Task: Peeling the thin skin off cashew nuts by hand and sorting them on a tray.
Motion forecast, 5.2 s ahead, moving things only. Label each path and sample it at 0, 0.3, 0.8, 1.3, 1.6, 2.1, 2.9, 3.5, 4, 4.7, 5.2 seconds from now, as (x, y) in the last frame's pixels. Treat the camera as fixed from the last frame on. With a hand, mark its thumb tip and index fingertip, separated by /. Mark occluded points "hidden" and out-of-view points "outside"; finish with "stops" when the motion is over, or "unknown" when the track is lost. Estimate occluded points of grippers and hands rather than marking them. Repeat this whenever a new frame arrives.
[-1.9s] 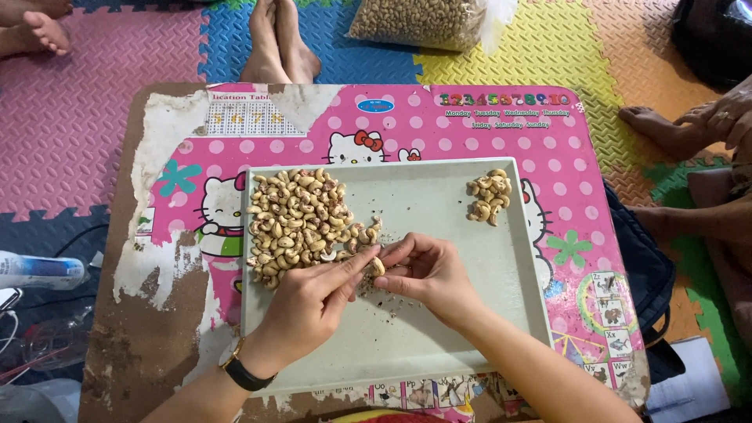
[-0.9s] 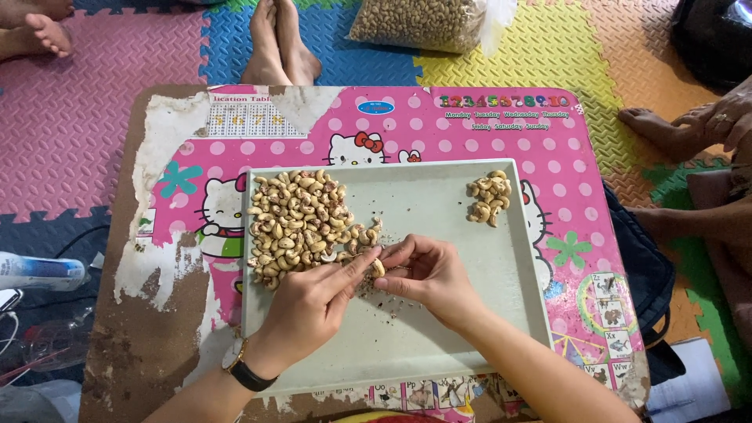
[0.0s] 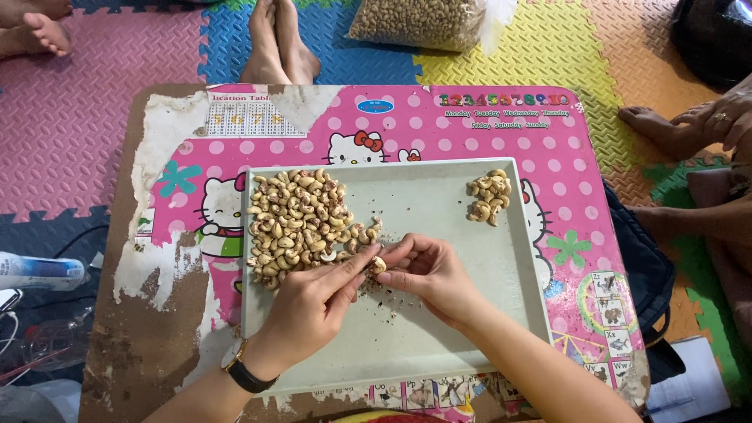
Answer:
right hand: (386, 282)/(392, 266) (384, 282)/(392, 269) (384, 279)/(391, 267) (386, 283)/(390, 267) (385, 284)/(392, 267) (386, 285)/(392, 268) (384, 288)/(394, 271) (381, 290)/(377, 258) (382, 285)/(377, 260) (383, 286)/(381, 268) (383, 285)/(380, 267)

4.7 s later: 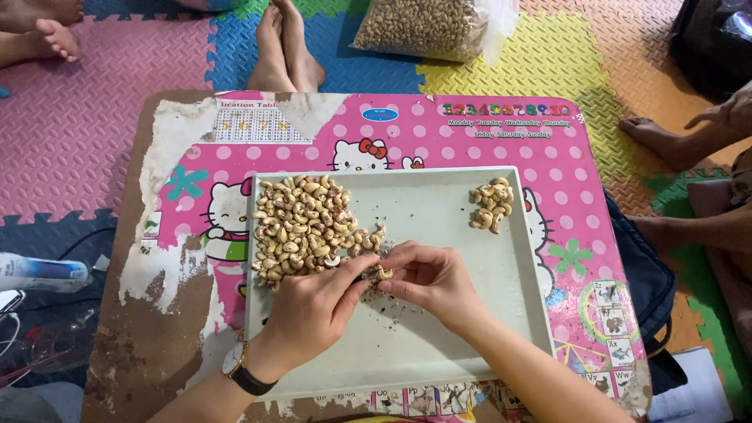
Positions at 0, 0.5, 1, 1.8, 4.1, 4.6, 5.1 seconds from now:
small black-handled knife: (358, 278) (358, 279) (353, 283) (360, 312) hidden hidden (344, 329)
left hand: (361, 284)/(373, 252) (361, 284)/(373, 254) (363, 288)/(369, 263) (362, 312)/(359, 309) unknown
right hand: (385, 290)/(384, 272) (385, 289)/(383, 271) (399, 273)/(392, 257) (525, 235)/(512, 200) (344, 253)/(331, 242) (337, 250)/(322, 244) (389, 225)/(377, 213)

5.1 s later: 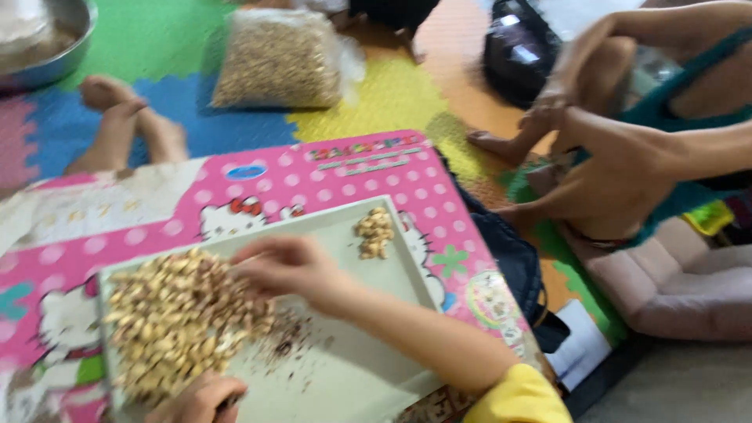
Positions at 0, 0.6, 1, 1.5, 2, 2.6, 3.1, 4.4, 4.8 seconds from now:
cashew nut: hidden (278, 306) (279, 310) (279, 315) (276, 316) (272, 316) (275, 320) (263, 316) (264, 319)
small black-handled knife: (227, 403) (232, 341) stops
left hand: (230, 402)/(237, 387) (241, 346)/(248, 294) (247, 343)/(258, 295) (243, 345)/(259, 296) (237, 344)/(258, 297) (239, 347)/(257, 297) (233, 348)/(259, 304) (242, 338)/(244, 294) (236, 343)/(249, 294)
right hand: (248, 275)/(235, 265) (286, 301)/(267, 297) (286, 311)/(271, 300) (286, 313)/(272, 301) (284, 313)/(270, 304) (279, 315)/(266, 305) (284, 317)/(269, 309) (274, 332)/(264, 303) (274, 333)/(267, 309)

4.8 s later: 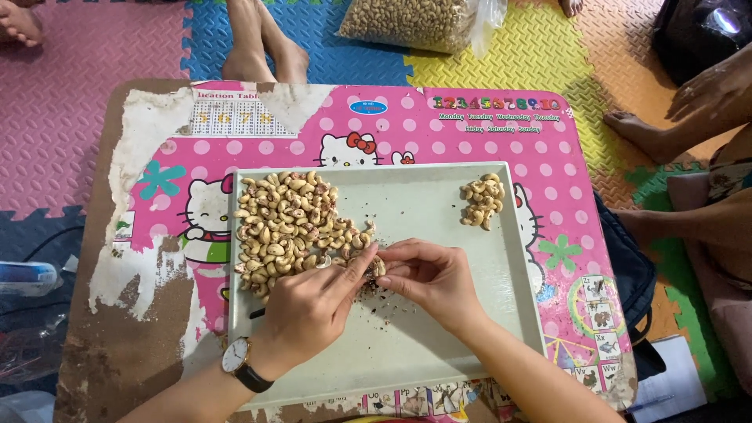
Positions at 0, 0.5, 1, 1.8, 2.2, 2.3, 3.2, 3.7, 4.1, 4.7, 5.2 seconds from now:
cashew nut: (377, 268) (377, 268) (376, 268) (376, 269) (376, 270) (376, 270) (377, 268) (379, 268) (379, 274) (383, 269) (395, 254)
left hand: (348, 282)/(373, 241) (355, 281)/(371, 240) (347, 280)/(372, 241) (348, 276)/(370, 243) (352, 279)/(372, 243) (352, 281)/(371, 244) (352, 280)/(368, 242) (356, 281)/(375, 240) (348, 278)/(370, 250) (347, 279)/(370, 250) (350, 280)/(353, 268)
right hand: (383, 284)/(381, 260) (383, 285)/(382, 259) (383, 284)/(381, 259) (382, 286)/(380, 259) (382, 290)/(381, 259) (381, 290)/(382, 258) (378, 289)/(380, 260) (383, 288)/(384, 258) (381, 292)/(388, 269) (386, 283)/(388, 266) (406, 255)/(397, 250)

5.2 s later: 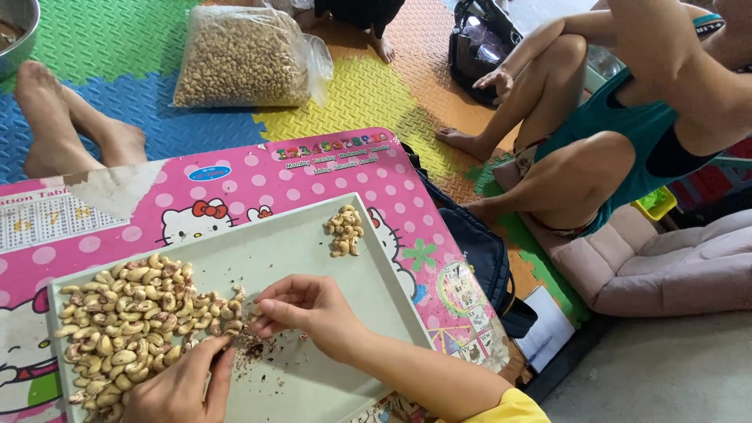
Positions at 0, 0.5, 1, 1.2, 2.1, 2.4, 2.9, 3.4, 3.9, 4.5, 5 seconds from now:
cashew nut: (257, 310) (262, 302) hidden hidden (270, 295) (271, 295) (272, 295) (273, 293) (265, 295) (265, 300) (266, 304)
small black-handled knife: (222, 351) (218, 359) (225, 359) (224, 362) (221, 363) (219, 362) (221, 366) (227, 365) (220, 366) (215, 370) (204, 360)
left hand: (220, 354)/(219, 341) (223, 359)/(219, 353) (229, 361)/(225, 355) (227, 362)/(225, 357) (226, 360)/(222, 353) (226, 358)/(216, 353) (229, 362)/(219, 357) (228, 363)/(225, 355) (227, 361)/(220, 354) (223, 366)/(215, 356) (222, 357)/(223, 322)
right hand: (267, 308)/(259, 305) (273, 297)/(258, 294) (274, 302)/(270, 291) (276, 298)/(270, 291) (279, 292)/(264, 284) (274, 299)/(266, 287) (279, 292)/(265, 283) (283, 291)/(271, 281) (276, 296)/(263, 283) (276, 299)/(259, 287) (276, 302)/(264, 290)

